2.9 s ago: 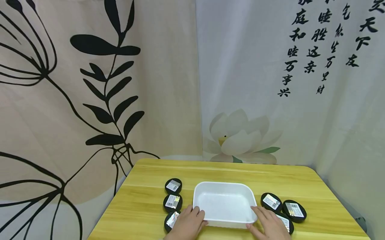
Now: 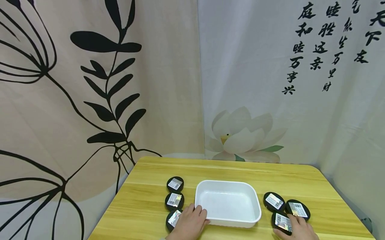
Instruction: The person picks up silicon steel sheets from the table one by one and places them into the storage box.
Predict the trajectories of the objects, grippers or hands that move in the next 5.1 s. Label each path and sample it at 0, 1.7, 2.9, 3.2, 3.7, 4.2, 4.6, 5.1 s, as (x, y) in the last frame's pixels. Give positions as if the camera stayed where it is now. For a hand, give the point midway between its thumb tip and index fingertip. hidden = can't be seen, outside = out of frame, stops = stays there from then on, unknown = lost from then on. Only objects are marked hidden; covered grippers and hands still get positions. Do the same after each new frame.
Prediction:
black round disc with barcode label: (283, 223) (282, 223) (284, 220) (282, 219) (280, 216) (276, 215) (273, 213) (271, 210)
right hand: (278, 225) (280, 226) (281, 222) (280, 220) (278, 215) (273, 214) (270, 211) (267, 209)

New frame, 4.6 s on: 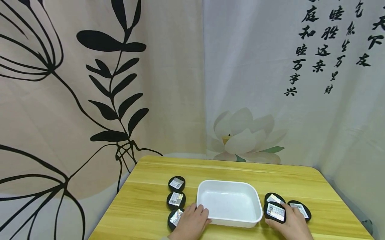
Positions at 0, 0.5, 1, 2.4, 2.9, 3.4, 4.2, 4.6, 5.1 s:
black round disc with barcode label: (275, 213) (273, 210) (273, 208) (255, 199) (248, 200) (246, 199) (236, 195) (232, 194) (227, 192)
right hand: (271, 212) (268, 209) (268, 206) (251, 199) (243, 200) (241, 199) (231, 196) (228, 195) (223, 193)

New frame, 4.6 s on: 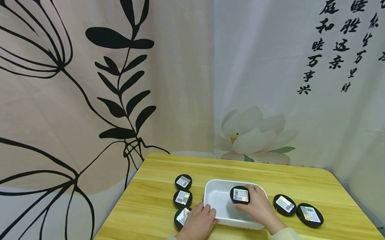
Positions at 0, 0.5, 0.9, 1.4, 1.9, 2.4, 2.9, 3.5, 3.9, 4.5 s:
black round disc with barcode label: (240, 195) (235, 193) (231, 191) (226, 190) (223, 193) (220, 193) (217, 193) (217, 195) stops
right hand: (236, 195) (230, 193) (226, 192) (221, 191) (218, 193) (215, 194) (213, 194) (212, 195) stops

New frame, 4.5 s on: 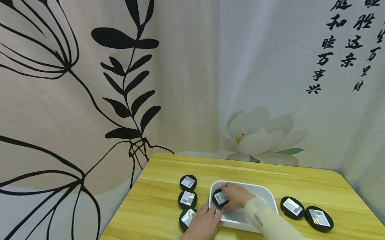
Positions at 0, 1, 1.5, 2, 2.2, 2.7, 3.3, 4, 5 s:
right hand: (217, 200) (218, 201) (218, 202) (221, 198) (223, 197) (227, 197) (233, 200) (236, 202) (242, 207)

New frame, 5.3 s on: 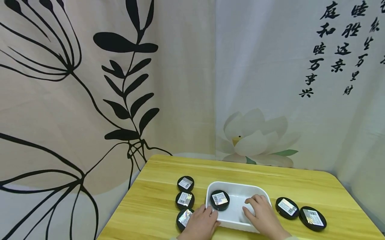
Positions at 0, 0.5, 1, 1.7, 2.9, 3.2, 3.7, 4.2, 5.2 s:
right hand: (240, 206) (251, 207) (255, 209) (260, 209) (265, 207) (267, 206) (269, 205) (271, 204) (276, 202)

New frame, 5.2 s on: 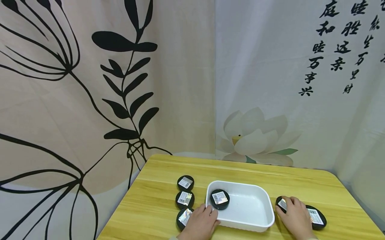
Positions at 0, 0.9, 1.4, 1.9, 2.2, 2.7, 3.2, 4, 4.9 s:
black round disc with barcode label: (283, 205) (284, 205) (283, 204) (283, 205) (283, 204) (281, 203) (281, 203) (280, 199) (279, 195)
right hand: (276, 201) (275, 202) (275, 202) (275, 202) (274, 201) (272, 200) (271, 200) (271, 197) (271, 194)

